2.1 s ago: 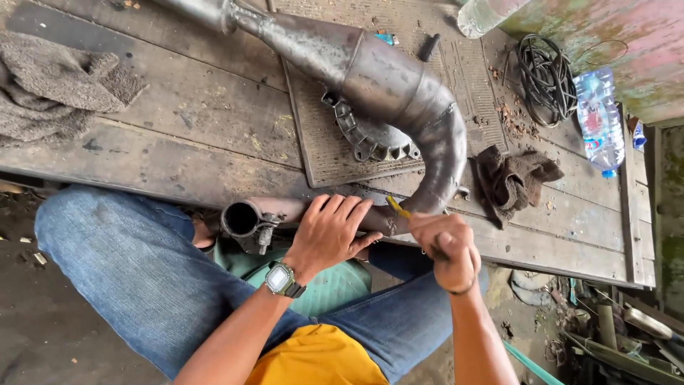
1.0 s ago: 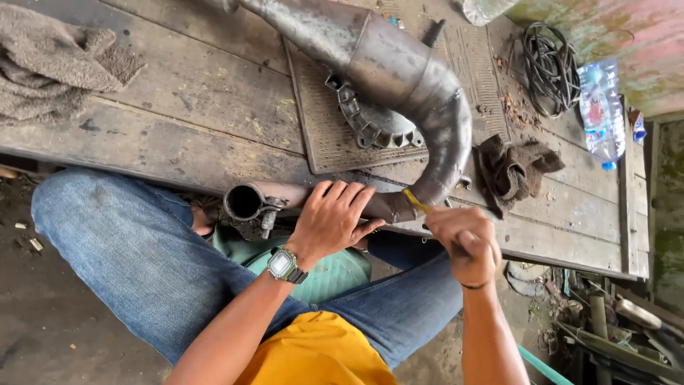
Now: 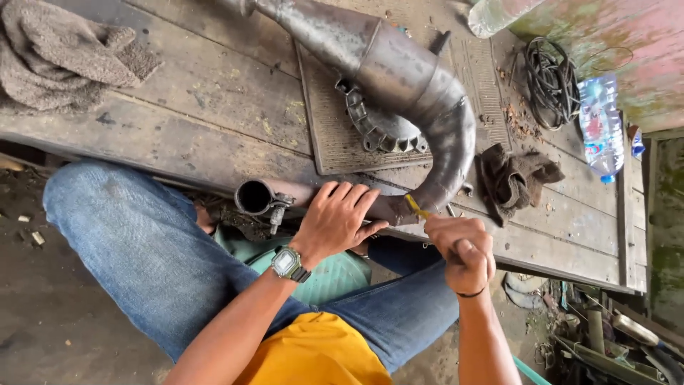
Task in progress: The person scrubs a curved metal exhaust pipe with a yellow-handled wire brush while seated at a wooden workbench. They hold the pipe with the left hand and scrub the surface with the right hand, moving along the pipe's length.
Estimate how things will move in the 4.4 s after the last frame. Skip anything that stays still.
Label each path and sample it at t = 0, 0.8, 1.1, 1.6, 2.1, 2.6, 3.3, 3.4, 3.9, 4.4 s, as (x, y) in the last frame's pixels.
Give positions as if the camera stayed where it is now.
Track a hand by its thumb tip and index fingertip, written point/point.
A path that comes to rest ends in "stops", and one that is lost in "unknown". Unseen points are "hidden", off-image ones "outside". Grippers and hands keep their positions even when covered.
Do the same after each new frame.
yellow-handled wire brush: (420, 212) (413, 200) (406, 201) (412, 212) (423, 215) (413, 202) (443, 222) (436, 205) (530, 259) (521, 256)
curved metal exhaust pipe: (415, 80) (416, 81) (416, 81) (416, 84) (417, 81) (417, 83) (420, 80) (417, 83) (423, 88) (436, 93)
left hand: (385, 224)/(376, 192) (386, 224)/(377, 191) (384, 224)/(377, 191) (387, 224)/(379, 190) (388, 224)/(379, 189) (391, 227)/(378, 188) (393, 225)/(381, 191) (391, 227)/(382, 194) (417, 229)/(405, 197) (414, 247)/(415, 237)
right hand: (460, 236)/(454, 265) (453, 220)/(444, 247) (438, 230)/(432, 252) (448, 243)/(439, 267) (458, 246)/(453, 270) (425, 235)/(419, 257) (457, 266)/(457, 287) (451, 237)/(438, 261) (603, 307)/(571, 312) (571, 288)/(549, 297)

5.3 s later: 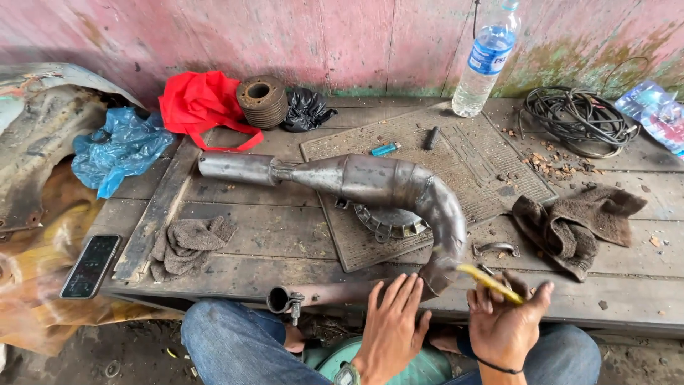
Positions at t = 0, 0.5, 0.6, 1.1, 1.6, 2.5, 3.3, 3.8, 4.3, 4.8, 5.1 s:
yellow-handled wire brush: (489, 283) (482, 230) (482, 242) (485, 262) (520, 336) (486, 271) (499, 276) (480, 261) (477, 235) (479, 250) (483, 257)
left hand: (431, 311)/(421, 279) (429, 311)/(423, 277) (426, 309)/(422, 276) (425, 314)/(419, 282) (416, 312)/(411, 277) (430, 298)/(409, 274) (454, 285)/(421, 274) (450, 286)/(416, 277) (449, 287)/(419, 277) (447, 286)/(414, 274) (443, 288)/(414, 269)
right hand: (552, 284)/(504, 280) (463, 271)/(452, 256) (473, 275)/(466, 260) (489, 271)/(468, 267) (538, 347)/(489, 322) (476, 276)/(475, 257) (493, 278)/(493, 272) (476, 265)/(475, 252) (479, 238)/(474, 242) (478, 254)/(474, 248) (482, 259)/(475, 251)

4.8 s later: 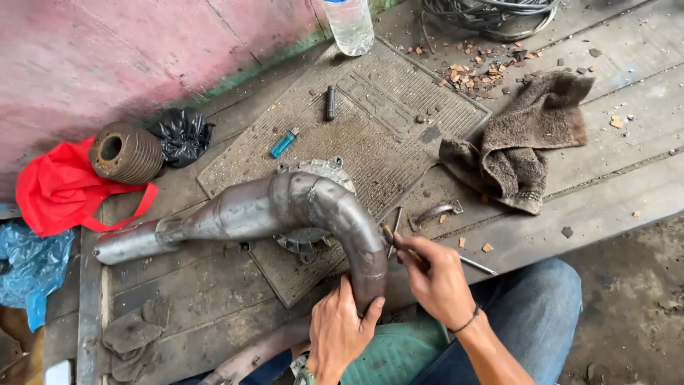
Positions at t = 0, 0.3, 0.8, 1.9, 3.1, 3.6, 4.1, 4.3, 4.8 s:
yellow-handled wire brush: (401, 247) (406, 255) (396, 231) (395, 247) (400, 256) (394, 233) (403, 254) (403, 258) (385, 235)
left hand: (382, 299)/(354, 286) (380, 301)/(353, 280) (376, 305)/(348, 287) (380, 302)/(353, 284) (377, 315)/(345, 290) stops
right hand: (401, 253)/(396, 246) (404, 259)/(396, 251) (392, 234)/(384, 226) (392, 253)/(392, 259) (395, 257)/(391, 259) (392, 235)/(386, 229) (397, 256)/(392, 246) (396, 261)/(395, 260) (386, 246)/(381, 240)

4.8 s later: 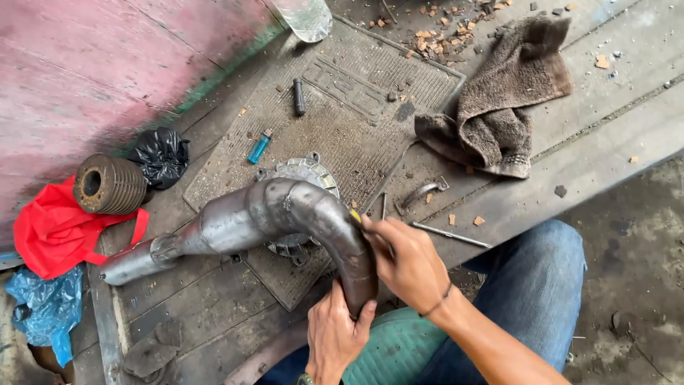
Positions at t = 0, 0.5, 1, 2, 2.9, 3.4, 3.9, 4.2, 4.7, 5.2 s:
yellow-handled wire brush: (367, 227) (390, 267) (363, 252) (381, 221) (402, 253) (401, 237) (401, 222) (391, 220) (398, 257) (383, 230)
curved metal exhaust pipe: (246, 216) (249, 213) (248, 215) (256, 214) (268, 207) (274, 202) (280, 198) (281, 201) (262, 210) (258, 216)
left hand: (374, 303)/(348, 282) (374, 301)/(349, 285) (373, 302)/(349, 280) (378, 303)/(351, 280) (387, 289)/(351, 267) unknown
right hand: (369, 238)/(364, 232) (394, 277)/(386, 267) (379, 266)/(367, 249) (374, 223)/(370, 214) (389, 251)/(386, 242) (385, 211)/(385, 204) (389, 225)/(389, 220) (384, 227)/(382, 224) (391, 258)/(389, 251) (378, 237)/(376, 232)

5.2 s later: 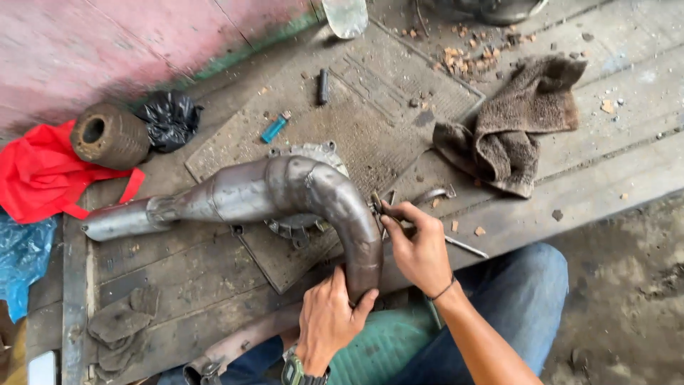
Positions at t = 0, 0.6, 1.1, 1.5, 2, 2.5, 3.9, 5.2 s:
yellow-handled wire brush: (391, 215) (385, 201) (400, 246) (394, 227) (397, 234) (377, 212) (386, 273) (397, 260)
left hand: (374, 289)/(346, 274) (371, 288)/(343, 265) (368, 288)/(340, 270) (367, 288)/(337, 263) (371, 287)/(344, 271) (370, 288)/(344, 273) (368, 290)/(342, 277) (353, 284)/(336, 271)
right hand: (385, 220)/(384, 216) (381, 209)/(378, 210) (388, 237)/(386, 239) (386, 221)/(384, 223) (389, 235)/(387, 229) (382, 230)/(380, 226) (389, 279)/(384, 265) (386, 262)/(383, 256)

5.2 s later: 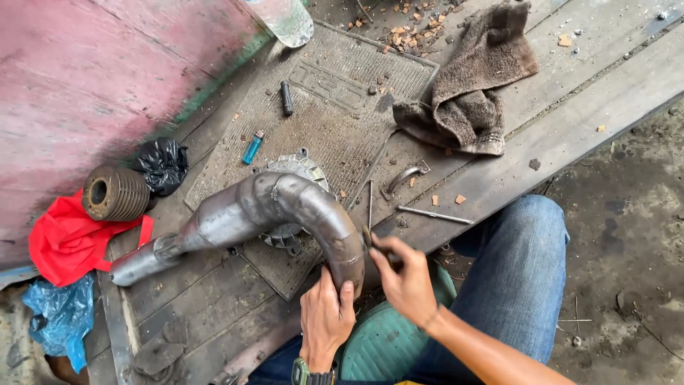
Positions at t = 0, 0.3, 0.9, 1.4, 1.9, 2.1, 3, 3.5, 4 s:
yellow-handled wire brush: (382, 249) (371, 227) (354, 200) (351, 218) (322, 209) (310, 202) (314, 207) (392, 232) (392, 212)
curved metal exhaust pipe: (238, 210) (239, 207) (241, 209) (247, 209) (260, 198) (267, 200) (275, 198) (273, 196) (264, 201)
left hand: (348, 280)/(334, 271) (349, 280)/(333, 264) (349, 281)/(337, 268) (357, 276)/(341, 274) (361, 277)/(343, 274) (360, 278)/(344, 275) (359, 282)/(342, 276) (355, 293)/(342, 275) (355, 291)/(346, 288)
right hand: (371, 253)/(368, 248) (364, 235)/(363, 231) (348, 209)/(344, 203) (353, 227)/(357, 229) (328, 222)/(325, 208) (316, 220)/(318, 204) (315, 217)/(314, 205) (385, 237)/(388, 231) (380, 216)/(383, 205)

